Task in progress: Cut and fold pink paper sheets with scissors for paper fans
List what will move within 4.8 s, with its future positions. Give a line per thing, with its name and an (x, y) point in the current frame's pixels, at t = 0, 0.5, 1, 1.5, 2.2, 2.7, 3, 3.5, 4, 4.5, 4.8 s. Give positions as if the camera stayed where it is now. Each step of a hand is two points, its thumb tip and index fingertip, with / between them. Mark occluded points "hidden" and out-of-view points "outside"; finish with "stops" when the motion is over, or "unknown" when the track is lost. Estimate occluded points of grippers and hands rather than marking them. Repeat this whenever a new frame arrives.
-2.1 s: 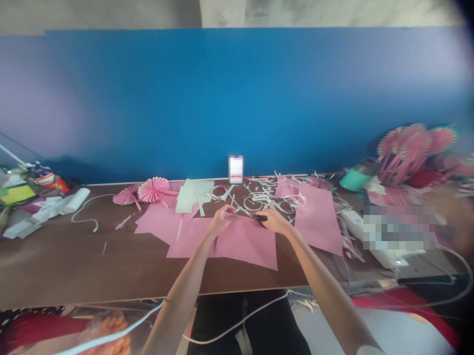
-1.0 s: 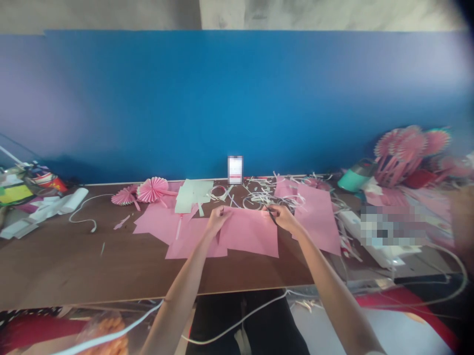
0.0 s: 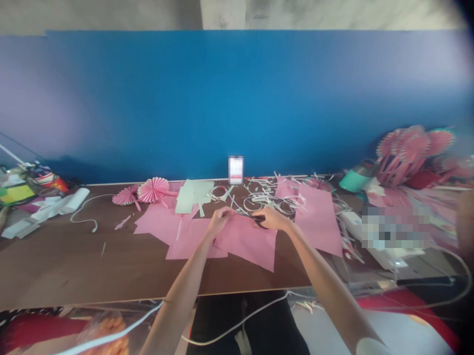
black-handled scissors: (256, 218) (256, 218) (253, 218) (252, 218) (267, 216) (264, 218) stops
right hand: (258, 224)/(255, 223) (261, 222)/(254, 223) (260, 222)/(254, 224) (259, 222)/(249, 221) (261, 222)/(256, 214) (263, 226)/(258, 216) stops

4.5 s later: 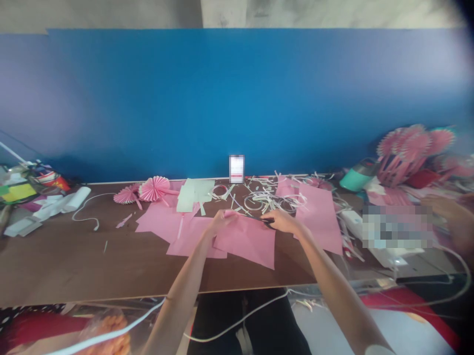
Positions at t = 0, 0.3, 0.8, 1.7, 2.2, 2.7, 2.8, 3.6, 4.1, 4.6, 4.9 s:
right hand: (268, 225)/(263, 225) (266, 227)/(260, 222) (267, 228)/(261, 223) (271, 227)/(263, 221) (261, 228)/(255, 219) (260, 229)/(258, 225) (259, 229)/(258, 225) (271, 225)/(263, 223) (272, 226)/(264, 222) (274, 224)/(264, 222) (268, 225)/(261, 223)

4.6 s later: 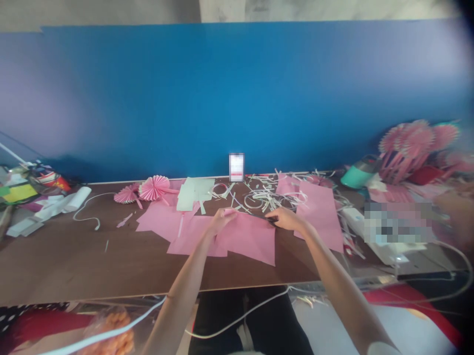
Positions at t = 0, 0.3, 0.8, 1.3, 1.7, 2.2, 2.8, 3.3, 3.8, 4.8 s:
black-handled scissors: (270, 219) (267, 218) (272, 218) (270, 218) (270, 218) (275, 212) (261, 209) (256, 206) (263, 203) (258, 210)
pink paper sheet with cream edges: (247, 237) (248, 237) (248, 237) (248, 237) (247, 237) (248, 238) (238, 204) (237, 199) (241, 204) (229, 194)
left hand: (238, 214)/(240, 215) (238, 215)/(241, 216) (239, 214)/(240, 216) (238, 215)/(240, 216) (238, 215)/(240, 215) (238, 216)/(240, 216) (231, 209)/(233, 199) (252, 227)/(255, 214) (230, 203)/(227, 198) (225, 202)/(225, 201)
right hand: (274, 222)/(264, 220) (268, 223)/(262, 221) (271, 225)/(266, 221) (271, 224)/(263, 221) (273, 222)/(263, 220) (272, 213)/(268, 209) (257, 207)/(255, 200) (249, 208)/(249, 203) (254, 209)/(256, 205) (255, 213)/(254, 208)

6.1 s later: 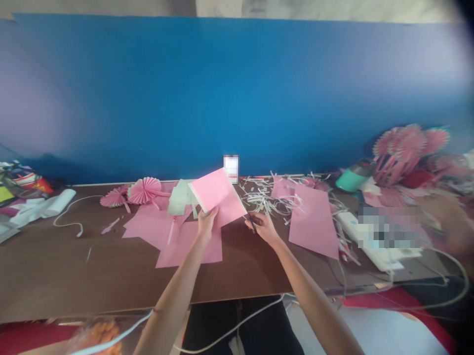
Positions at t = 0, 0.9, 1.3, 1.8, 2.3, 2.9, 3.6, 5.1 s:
left hand: (218, 208)/(213, 202) (218, 208)/(214, 203) (219, 209)/(216, 205) (219, 209)/(217, 205) (221, 209)/(219, 206) (220, 209)/(218, 205) (220, 209)/(217, 205) (225, 210)/(223, 208)

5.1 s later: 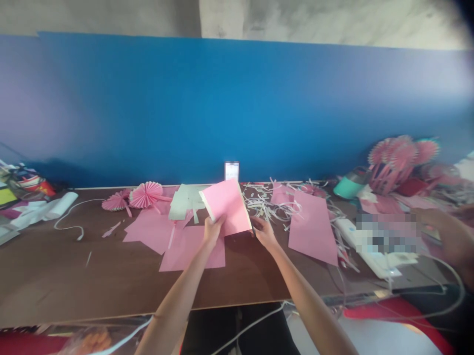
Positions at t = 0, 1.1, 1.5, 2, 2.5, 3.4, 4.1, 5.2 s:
pink paper sheet with cream edges: (227, 207) (229, 218) (227, 218) (226, 217) (226, 216) (224, 215) (226, 215) (229, 218)

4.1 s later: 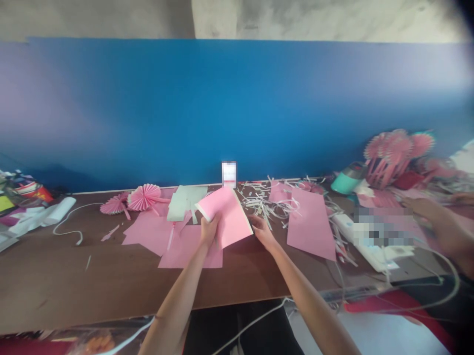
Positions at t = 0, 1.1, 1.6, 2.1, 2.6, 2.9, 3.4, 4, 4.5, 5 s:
black-handled scissors: (251, 224) (253, 226) (251, 222) (258, 214) (259, 213) (261, 206) (250, 202) (242, 210) (244, 215) (235, 217)
pink paper sheet with cream edges: (224, 215) (228, 217) (227, 217) (230, 220) (236, 225) (234, 227) stops
left hand: (221, 214)/(219, 211) (223, 215)/(222, 211) (223, 215)/(222, 212) (227, 216)/(226, 215) (231, 220)/(226, 211) (227, 220)/(219, 204) (279, 274)/(288, 274) (234, 199)/(234, 195) (219, 198)/(220, 199) (202, 208)/(202, 207)
right hand: (247, 223)/(244, 219) (248, 224)/(244, 219) (247, 224)/(245, 218) (254, 217)/(257, 213) (254, 217)/(256, 211) (259, 213)/(259, 209) (251, 206)/(251, 202) (239, 215)/(239, 209) (242, 223)/(242, 217) (239, 224)/(238, 218)

